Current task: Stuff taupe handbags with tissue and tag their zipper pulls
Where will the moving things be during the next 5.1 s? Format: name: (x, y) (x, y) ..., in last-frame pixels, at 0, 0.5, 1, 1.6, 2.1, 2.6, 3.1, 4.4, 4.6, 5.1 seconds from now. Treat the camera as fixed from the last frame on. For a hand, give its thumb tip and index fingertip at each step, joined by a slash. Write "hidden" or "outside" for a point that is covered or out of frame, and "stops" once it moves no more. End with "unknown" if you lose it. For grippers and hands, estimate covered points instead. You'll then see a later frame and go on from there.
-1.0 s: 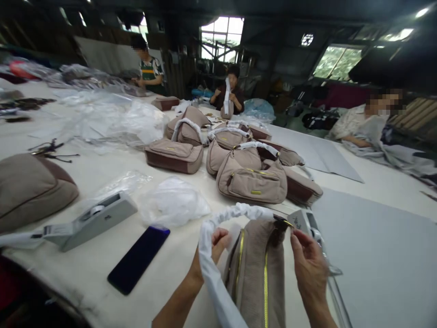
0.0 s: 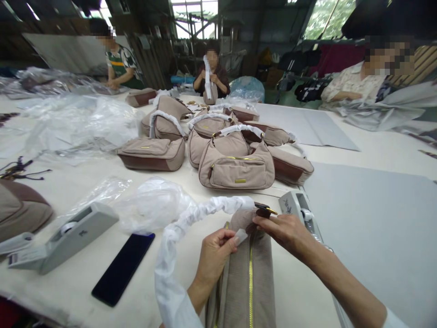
taupe handbag with wrapped strap: (244, 278) (245, 277) (243, 285) (242, 285) (220, 298) (220, 294) (222, 287) (226, 279) (228, 276) (224, 280)
small white tissue piece: (241, 236) (251, 235) (249, 235) (252, 232) (241, 226) (238, 223) (236, 219) (232, 228) (234, 228) (232, 234)
left hand: (240, 238)/(239, 239) (254, 223)/(253, 227) (252, 213)/(250, 217) (252, 224)/(254, 226) (249, 218)/(244, 220) (245, 224)/(249, 224) (236, 222)/(237, 222) (236, 229)/(237, 228) (237, 231)/(237, 230) (239, 228)/(237, 235)
right hand: (263, 226)/(254, 221) (269, 225)/(261, 218) (259, 213)/(256, 204) (261, 219)/(266, 214) (255, 210)/(251, 209) (254, 227)/(243, 216) (248, 221)/(243, 217) (251, 234)/(240, 224) (255, 234)/(241, 225) (252, 237)/(243, 230)

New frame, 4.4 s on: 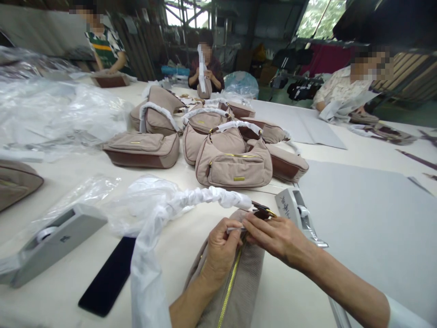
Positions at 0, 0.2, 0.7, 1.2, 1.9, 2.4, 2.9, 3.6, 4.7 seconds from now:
taupe handbag with wrapped strap: (232, 282) (234, 280) (230, 283) (230, 280) (217, 294) (218, 292) (219, 281) (209, 273) (211, 264)
small white tissue piece: (236, 229) (237, 229) (235, 235) (245, 235) (240, 235) (240, 233) (238, 230) (230, 240) (240, 232)
piece of clear tape: hidden hidden hidden hidden hidden (326, 250) (316, 262) hidden hidden
left hand: (239, 230)/(240, 229) (240, 231)/(240, 230) (243, 228)/(240, 235) (245, 237)/(239, 244) (238, 239)/(234, 242) (238, 237)/(235, 240) (237, 237)/(234, 241) (234, 241)/(233, 250) (236, 246)/(243, 242)
right hand: (255, 234)/(243, 224) (260, 234)/(245, 225) (257, 238)/(247, 230) (306, 234)/(301, 222) (319, 240)/(328, 243) (324, 253)/(334, 258) (315, 262)/(329, 272) (229, 243)/(238, 252) (235, 238)/(246, 249)

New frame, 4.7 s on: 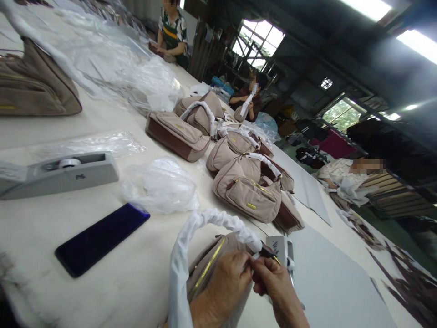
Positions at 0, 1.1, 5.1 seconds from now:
taupe handbag with wrapped strap: (215, 273) (211, 287) (240, 247)
small white tissue piece: (255, 257) (248, 274) hidden
left hand: (246, 268)/(254, 267) (251, 270)/(244, 258) (223, 266)/(224, 264)
right hand: (250, 260)/(255, 276) (244, 268)/(247, 264) unknown

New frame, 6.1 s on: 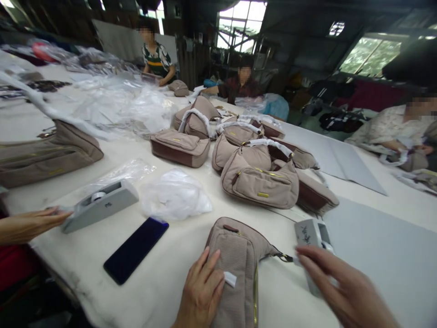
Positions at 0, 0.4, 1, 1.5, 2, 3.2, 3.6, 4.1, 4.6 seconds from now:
taupe handbag with wrapped strap: (234, 275) (223, 274) (220, 275) (222, 275) (219, 270) (212, 271) (210, 272) stops
small white tissue piece: (229, 279) (214, 269) (211, 228) (223, 222) (221, 217) (213, 220) (208, 218) (208, 221) (206, 222)
left hand: (218, 278)/(223, 277) (204, 269)/(208, 269) (210, 226)/(211, 227) (224, 222)/(225, 222) (226, 215)/(224, 208) (217, 214)/(214, 217) (213, 216)/(209, 218) (208, 219)/(207, 220) (207, 222)/(207, 222)
right hand: (293, 254)/(292, 249) (228, 233)/(228, 234) (231, 226)/(225, 224) (232, 225)/(223, 220) (230, 222)/(228, 227) (219, 220)/(216, 225) (214, 222)/(211, 223) (214, 219)/(210, 219) (212, 223)/(212, 228)

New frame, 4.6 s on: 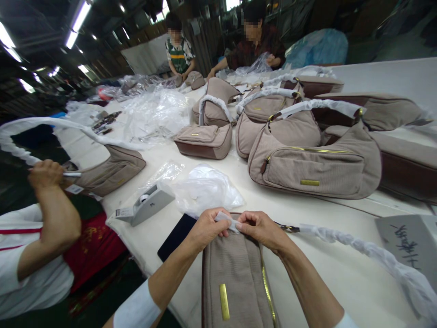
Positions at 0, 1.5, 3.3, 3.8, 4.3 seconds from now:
taupe handbag with wrapped strap: (238, 281) (234, 279) (238, 291) stops
small white tissue piece: (229, 222) (229, 231) hidden hidden hidden
left hand: (230, 222)/(231, 223) (224, 232)/(228, 232) unknown
right hand: (235, 225)/(238, 228) (235, 222)/(230, 227) outside outside outside

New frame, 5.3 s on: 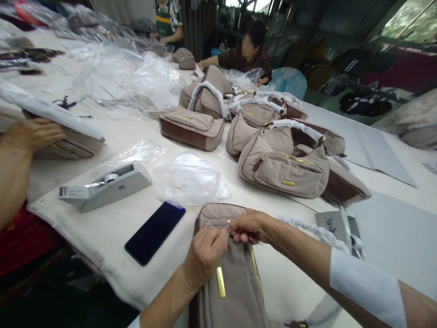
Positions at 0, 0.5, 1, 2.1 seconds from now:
small white tissue piece: (227, 230) (229, 229) (224, 227) (216, 222)
left hand: (223, 236)/(228, 235) (224, 232)/(227, 233) (224, 225)/(218, 231) (223, 217)/(218, 226)
right hand: (228, 232)/(233, 234) (235, 235)/(236, 225) (224, 232)/(233, 228) (218, 224)/(216, 225)

